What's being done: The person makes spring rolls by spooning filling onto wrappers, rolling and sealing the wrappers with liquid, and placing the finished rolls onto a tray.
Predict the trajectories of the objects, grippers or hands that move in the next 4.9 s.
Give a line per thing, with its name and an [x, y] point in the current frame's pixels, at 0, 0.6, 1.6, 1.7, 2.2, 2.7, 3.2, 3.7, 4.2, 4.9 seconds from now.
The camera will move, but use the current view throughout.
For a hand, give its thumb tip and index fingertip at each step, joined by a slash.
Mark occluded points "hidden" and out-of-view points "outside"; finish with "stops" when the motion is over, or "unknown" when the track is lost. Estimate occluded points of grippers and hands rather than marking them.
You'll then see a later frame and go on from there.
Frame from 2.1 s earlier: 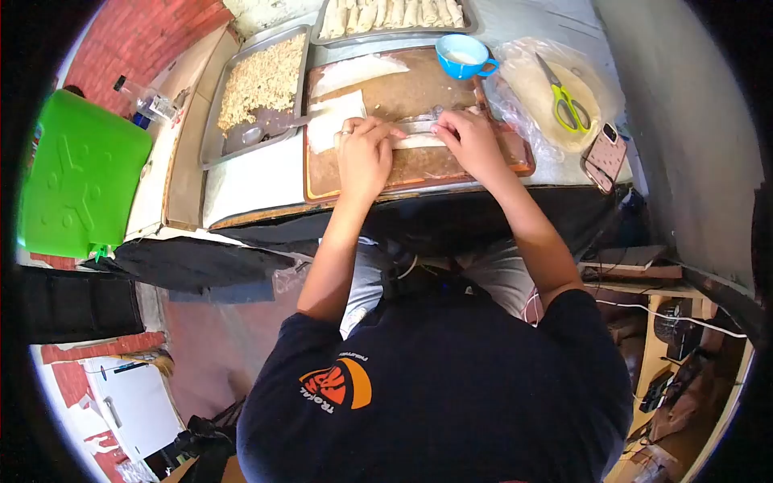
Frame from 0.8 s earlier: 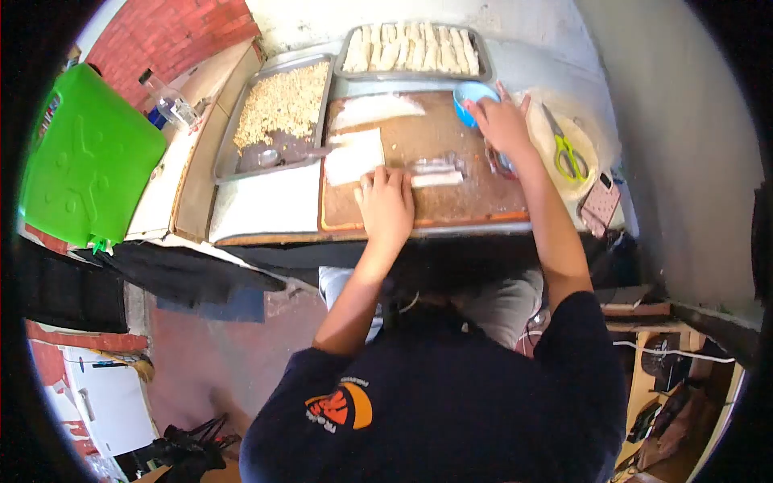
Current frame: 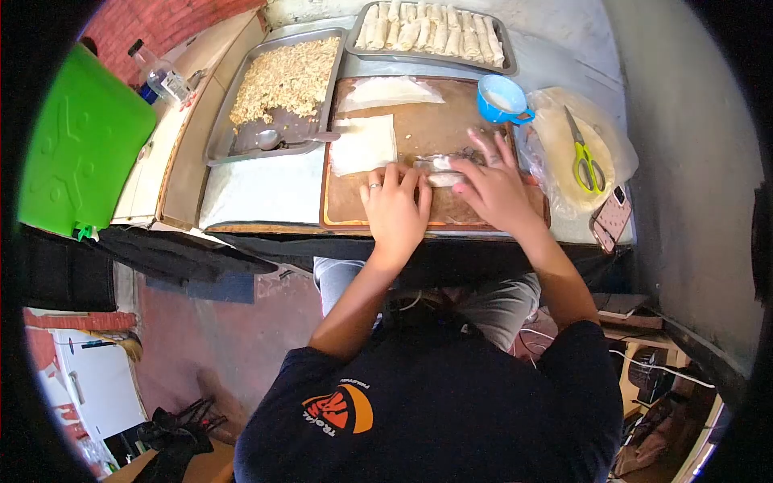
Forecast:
left hand: [423, 182]/[418, 176] [425, 182]/[419, 177] [431, 183]/[422, 175] [435, 185]/[423, 175] [415, 166]/[414, 164] [428, 174]/[424, 163] [434, 186]/[430, 173] [420, 170]/[416, 169] [435, 183]/[427, 167] [429, 167]/[424, 156]
right hand: [453, 188]/[456, 164] [451, 182]/[438, 163] [483, 189]/[482, 172] [468, 194]/[468, 175] [460, 174]/[463, 170] [459, 175]/[463, 166] [459, 185]/[463, 174] [459, 176]/[462, 172] [461, 183]/[462, 170] [449, 172]/[447, 156]

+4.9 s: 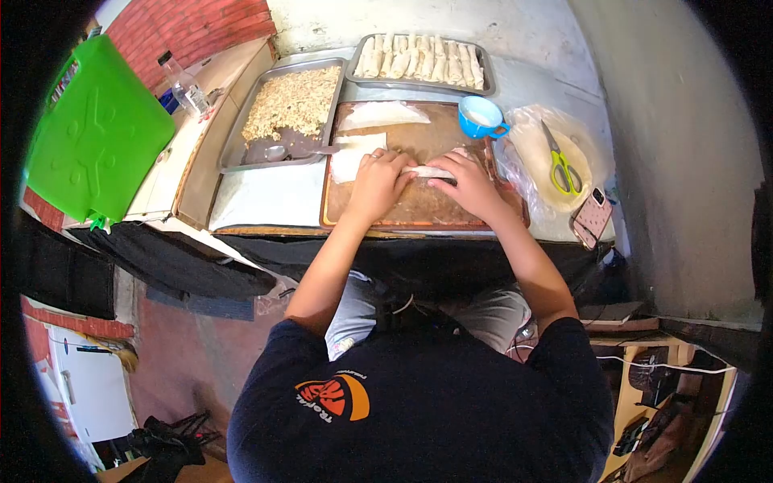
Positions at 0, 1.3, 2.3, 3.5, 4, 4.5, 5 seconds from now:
rolled spring roll: [428, 173] [403, 63] hidden hidden hidden hidden hidden
square spring roll wrapper: [358, 156] [358, 156] [360, 157] [431, 176] stops
triangular wrapper piece: [383, 115] [383, 115] [383, 115] [383, 115] [376, 114] [397, 171] [431, 191]
left hand: [416, 174]/[411, 166] [266, 188]/[259, 184] [272, 185]/[266, 180] [418, 203]/[415, 184] [341, 211]/[322, 186] [396, 184]/[370, 148] [418, 191]/[410, 175]
right hand: [434, 178]/[431, 165] [393, 57]/[404, 59] [373, 143]/[374, 137] [420, 131]/[418, 119] [392, 109]/[393, 104] [420, 165]/[416, 163] [452, 193]/[456, 183]

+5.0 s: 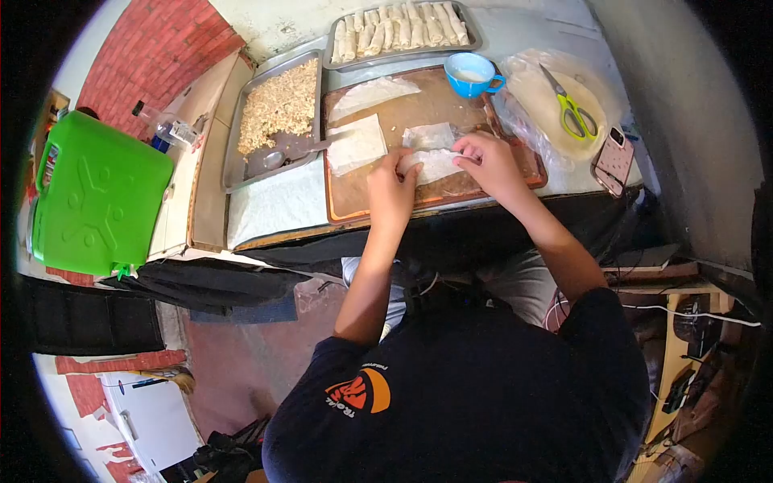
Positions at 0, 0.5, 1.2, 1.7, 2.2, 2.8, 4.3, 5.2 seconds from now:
metal spoon: [298, 152] [298, 152] [298, 152] [254, 124] [255, 144] [279, 145] [352, 121] [394, 87]
left hand: [420, 167]/[408, 152] [418, 163]/[409, 151] [282, 167]/[254, 165] [263, 180]/[226, 185] [265, 182]/[230, 180] [264, 181]/[227, 185] [342, 142]/[322, 108] [442, 165]/[442, 154]
right hand: [456, 161]/[459, 150] [459, 160]/[460, 154] [313, 137]/[313, 133] [268, 128]/[260, 121] [266, 149]/[266, 144] [298, 120]/[281, 137] [372, 110]/[364, 124] [413, 85]/[419, 84]

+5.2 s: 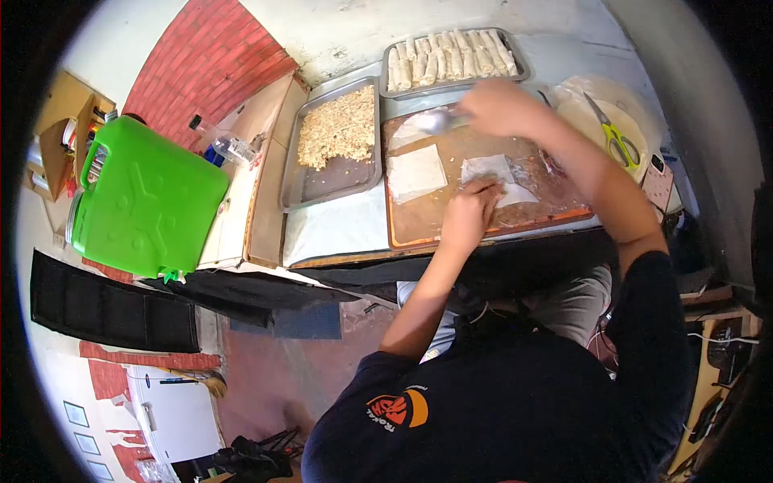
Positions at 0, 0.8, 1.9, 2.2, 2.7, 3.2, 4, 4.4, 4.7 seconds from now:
triangular wrapper piece: [510, 194] [510, 194] [510, 194] [510, 194] [510, 194] [510, 194] [492, 198] stops
metal spoon: [454, 120] [362, 175] stops
left hand: [499, 196]/[499, 185] [487, 200]/[473, 174] [490, 198]/[486, 183] [488, 200]/[486, 188] [485, 202]/[483, 192] [444, 198]/[440, 193] [463, 194]/[452, 189] [462, 196]/[453, 188] [473, 199]/[463, 192]
right hand: [472, 119]/[477, 117] [493, 182]/[486, 170] [508, 185]/[499, 177] [502, 196]/[498, 176] [505, 195]/[498, 185] [518, 181]/[514, 170] [518, 187]/[525, 184] [522, 190]/[525, 179] [516, 188]/[519, 174]

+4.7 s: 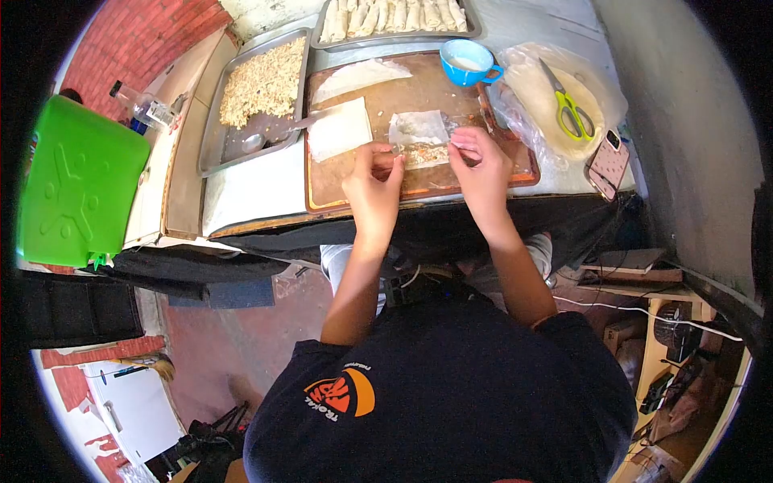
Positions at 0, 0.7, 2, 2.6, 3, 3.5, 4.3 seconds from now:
square spring roll wrapper: [419, 132] [419, 132] [419, 132] [419, 132] [419, 132] [419, 132] [421, 148]
left hand: [400, 157]/[389, 149] [413, 174]/[407, 155] [410, 174]/[405, 159] [420, 165]/[417, 147] [414, 156]/[420, 142] [407, 180]/[423, 159] [419, 144]/[410, 143]
right hand: [451, 147]/[456, 132] [427, 165]/[428, 152] [461, 167]/[461, 158] [452, 150]/[457, 146] [444, 155]/[441, 135] [447, 171]/[441, 165] [440, 147]/[434, 137]

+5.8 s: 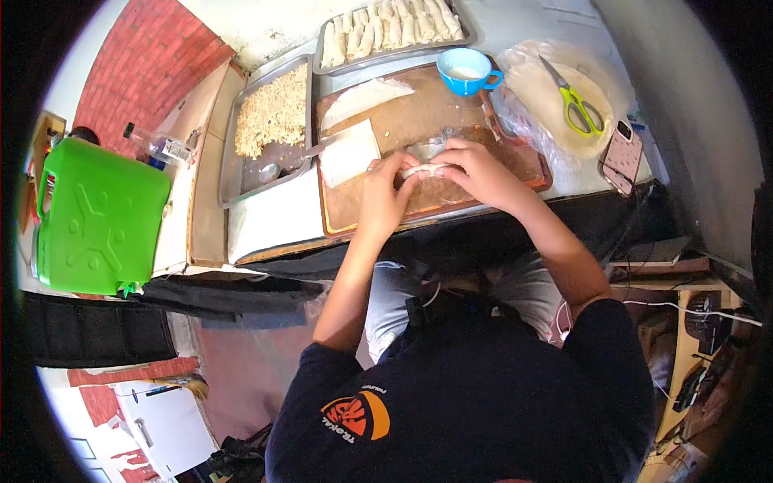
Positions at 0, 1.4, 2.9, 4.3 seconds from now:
left hand: [423, 175]/[414, 165] [422, 178]/[425, 166] [425, 180]/[425, 165] [426, 151]/[416, 147]
right hand: [439, 175]/[436, 167] [455, 66]/[473, 69] [460, 156]/[448, 144] [437, 144]/[439, 142]

